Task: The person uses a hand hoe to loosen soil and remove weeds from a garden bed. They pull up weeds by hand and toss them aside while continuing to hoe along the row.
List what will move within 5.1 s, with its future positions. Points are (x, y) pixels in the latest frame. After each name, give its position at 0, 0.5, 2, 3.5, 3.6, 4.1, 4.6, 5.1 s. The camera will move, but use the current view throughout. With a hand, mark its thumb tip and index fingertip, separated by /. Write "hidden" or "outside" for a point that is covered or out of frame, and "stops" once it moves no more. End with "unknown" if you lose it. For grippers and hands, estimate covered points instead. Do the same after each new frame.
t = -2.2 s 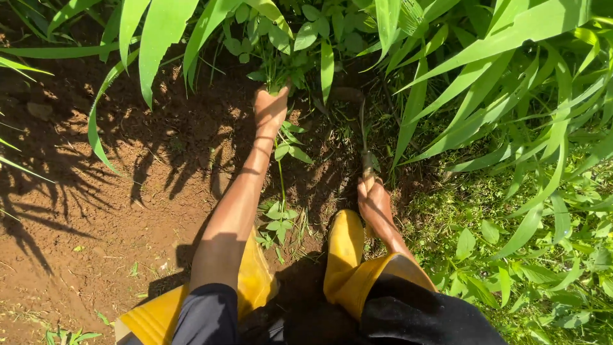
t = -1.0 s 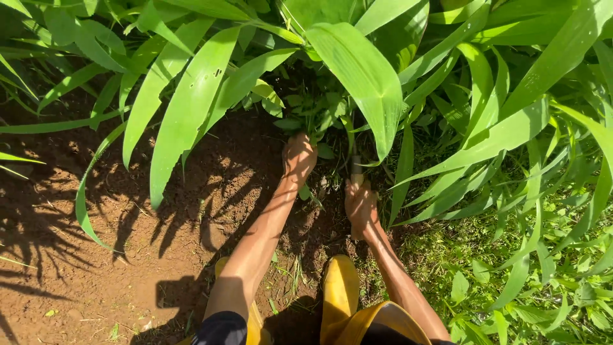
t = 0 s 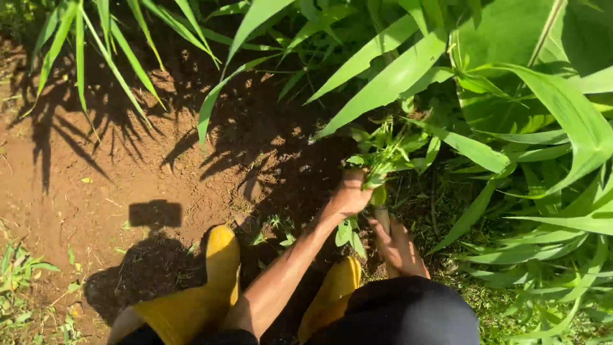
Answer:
hand hoe with wooden handle: (380, 206) (428, 233) outside outside outside outside (276, 247) (376, 266)
bunch of long-stemmed leafy weeds: (378, 163) (343, 165) outside outside outside outside hidden hidden
left hand: (364, 179)/(369, 180) (342, 178)/(344, 178) outside outside outside/(6, 333) outside (249, 269)/(264, 269) (388, 304)/(379, 294)
right hand: (375, 217)/(375, 224) (408, 242)/(404, 248) outside outside outside (24, 296)/(60, 301) (277, 288)/(284, 291) (355, 299)/(359, 291)

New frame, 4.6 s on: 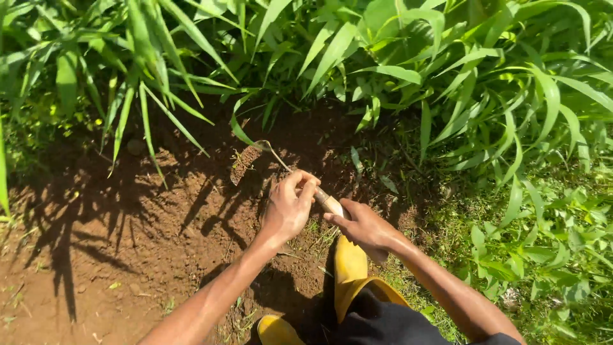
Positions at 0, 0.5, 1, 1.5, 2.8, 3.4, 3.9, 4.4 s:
hand hoe with wooden handle: (315, 191) (388, 196) (425, 240) (448, 292) (482, 274) (520, 312) (468, 299) (448, 304)
bunch of broad-leaved weeds: (498, 261) (498, 261) (498, 261) (498, 261) (498, 261) (501, 255) (501, 254) (482, 263)
left hand: (309, 181)/(317, 187) (405, 183)/(398, 189) (427, 219)/(418, 225) (405, 255)/(395, 255) (431, 215)/(435, 211) (475, 258)/(473, 241) (460, 247)/(456, 253) (444, 253)/(442, 263)
right hand: (331, 217)/(336, 221) (388, 223)/(388, 224) (414, 258)/(411, 262) (430, 303)/(430, 315) (466, 282)/(458, 290) (506, 318)/(492, 318) (462, 304)/(448, 310) (445, 313)/(433, 316)

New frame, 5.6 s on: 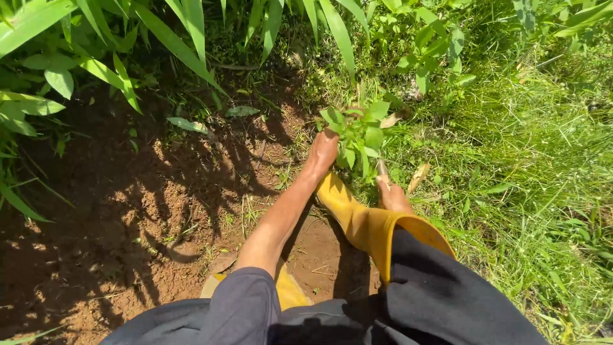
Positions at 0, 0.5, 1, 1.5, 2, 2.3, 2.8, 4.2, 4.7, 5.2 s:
hand hoe with wooden handle: (381, 167) (404, 167) (368, 140) (372, 170) (371, 198) (375, 216) (384, 235) (370, 202) (389, 207) (306, 179)
bunch of broad-leaved weeds: (356, 132) (359, 124) (307, 111) (270, 138) (264, 186) (293, 171) (325, 167) (315, 255) stops
left hand: (334, 141)/(341, 148) (334, 149)/(339, 160) (308, 157)/(306, 162) (288, 167)/(288, 164) (288, 197)/(287, 205) (306, 185)/(308, 183) (327, 175)/(312, 166) (261, 217)/(248, 212) (323, 209)/(309, 196) (282, 227)/(277, 219)
right hand: (369, 178)/(373, 197) (402, 184)/(400, 203) (372, 157)/(373, 167) (374, 186)/(382, 199) (368, 210)/(375, 218) (375, 230)/(382, 241) (388, 260)/(396, 258) (376, 217)/(384, 225) (396, 224)/(405, 222) (319, 193)/(330, 196)

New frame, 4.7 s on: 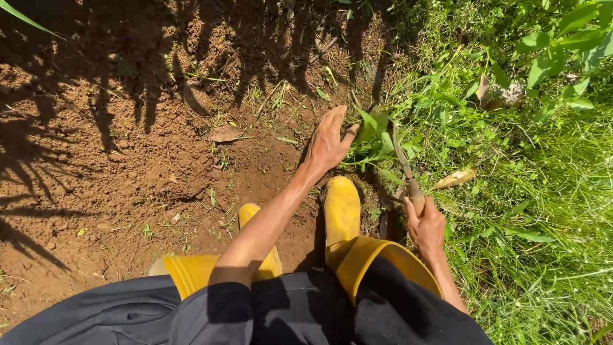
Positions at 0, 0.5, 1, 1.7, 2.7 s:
hand hoe with wooden handle: (411, 182) (354, 94) (345, 119) (364, 147) (411, 191)
left hand: (352, 131)/(346, 113) (301, 124)/(302, 115) (277, 99)/(283, 106) (294, 123)/(304, 132) (355, 165)/(338, 139)
right hand: (408, 200)/(417, 206) (358, 113)/(365, 130) (347, 134)/(354, 150) (364, 163)/(373, 177) (406, 208)/(407, 220)

